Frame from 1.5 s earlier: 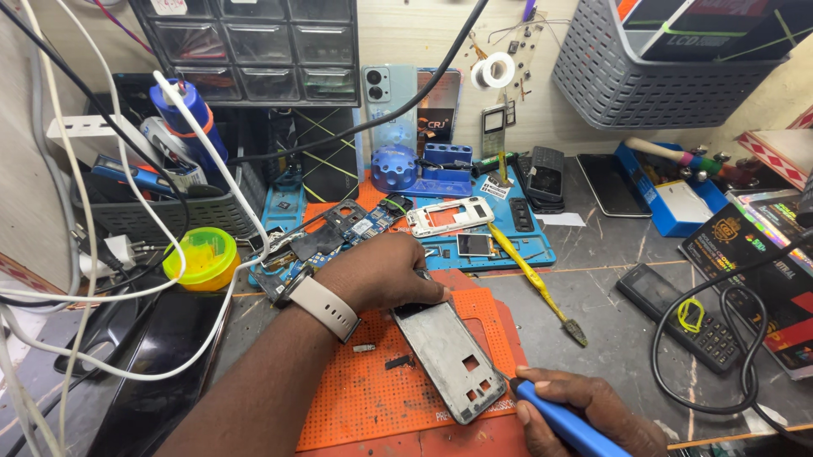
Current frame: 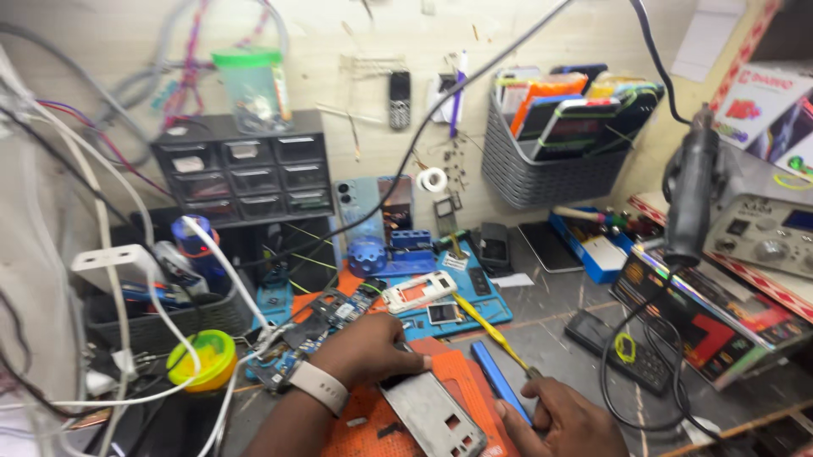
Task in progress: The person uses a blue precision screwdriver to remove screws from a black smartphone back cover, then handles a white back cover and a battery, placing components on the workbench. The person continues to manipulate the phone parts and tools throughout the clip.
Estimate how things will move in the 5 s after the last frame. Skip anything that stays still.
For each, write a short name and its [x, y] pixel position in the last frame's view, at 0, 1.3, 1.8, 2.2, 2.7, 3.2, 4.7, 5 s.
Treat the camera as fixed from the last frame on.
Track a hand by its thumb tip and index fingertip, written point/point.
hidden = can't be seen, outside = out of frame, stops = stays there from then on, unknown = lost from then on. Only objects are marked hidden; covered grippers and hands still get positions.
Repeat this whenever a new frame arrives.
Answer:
silver metal phone frame: [432, 415] [435, 380] [437, 379] [435, 383] [424, 436] [435, 427] stops
blue precision screwdriver: [500, 383] hidden hidden hidden outside outside [529, 450] [522, 445]
left hand: [428, 364]/[398, 362] [424, 350]/[409, 355] [436, 355]/[415, 354] [436, 358]/[417, 362] [407, 374]/[380, 378] [419, 364]/[392, 373] stops

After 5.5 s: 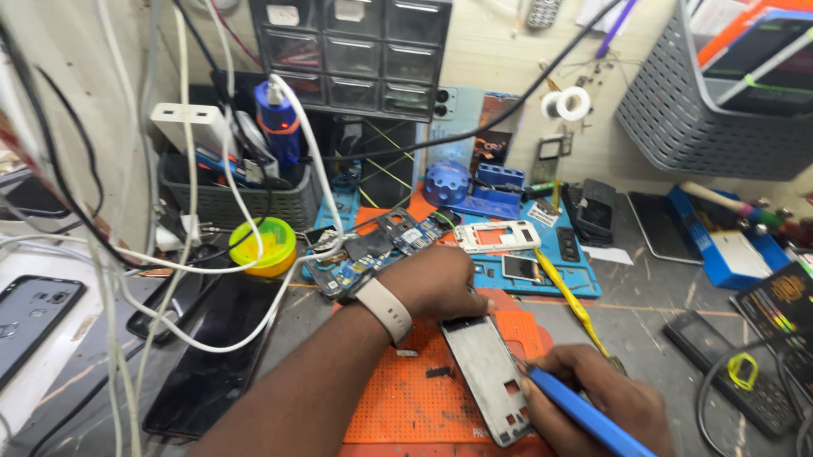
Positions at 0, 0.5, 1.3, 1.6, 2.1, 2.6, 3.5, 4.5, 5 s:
silver metal phone frame: [490, 378] [495, 373] [467, 392] [453, 393] [455, 394] [455, 390] [442, 378] stops
blue precision screwdriver: [587, 413] [618, 456] [603, 420] [589, 431] [580, 430] [601, 424] [586, 413] [587, 410] [610, 405]
left hand: [488, 310]/[455, 299] [489, 306]/[456, 298] [519, 348]/[481, 344] [498, 345]/[462, 345] [496, 348]/[461, 343] [484, 353]/[465, 346] [478, 344]/[455, 339] stops
right hand: [526, 387]/[540, 364] [585, 444]/[603, 432] [543, 387]/[555, 363] [559, 409]/[571, 390] [542, 407]/[551, 384] [539, 401]/[546, 379] [522, 384]/[532, 359] [516, 378]/[527, 353] [540, 368]/[556, 350]

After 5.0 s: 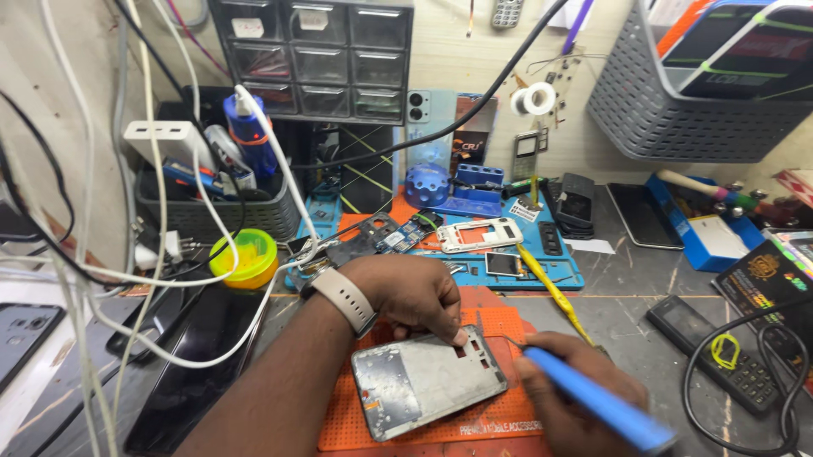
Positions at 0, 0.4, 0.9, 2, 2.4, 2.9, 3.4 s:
blue precision screwdriver: [594, 397] [619, 308] stops
yellow cleaning brush: [558, 297] [558, 297] [645, 247] [488, 347] [482, 332] [582, 348] [603, 387]
right hand: [525, 365]/[540, 346] [617, 328]/[655, 341] [643, 336]/[658, 333] [506, 382]/[500, 361] [504, 365]/[496, 355] [585, 368]/[592, 345] [632, 225]/[664, 221]

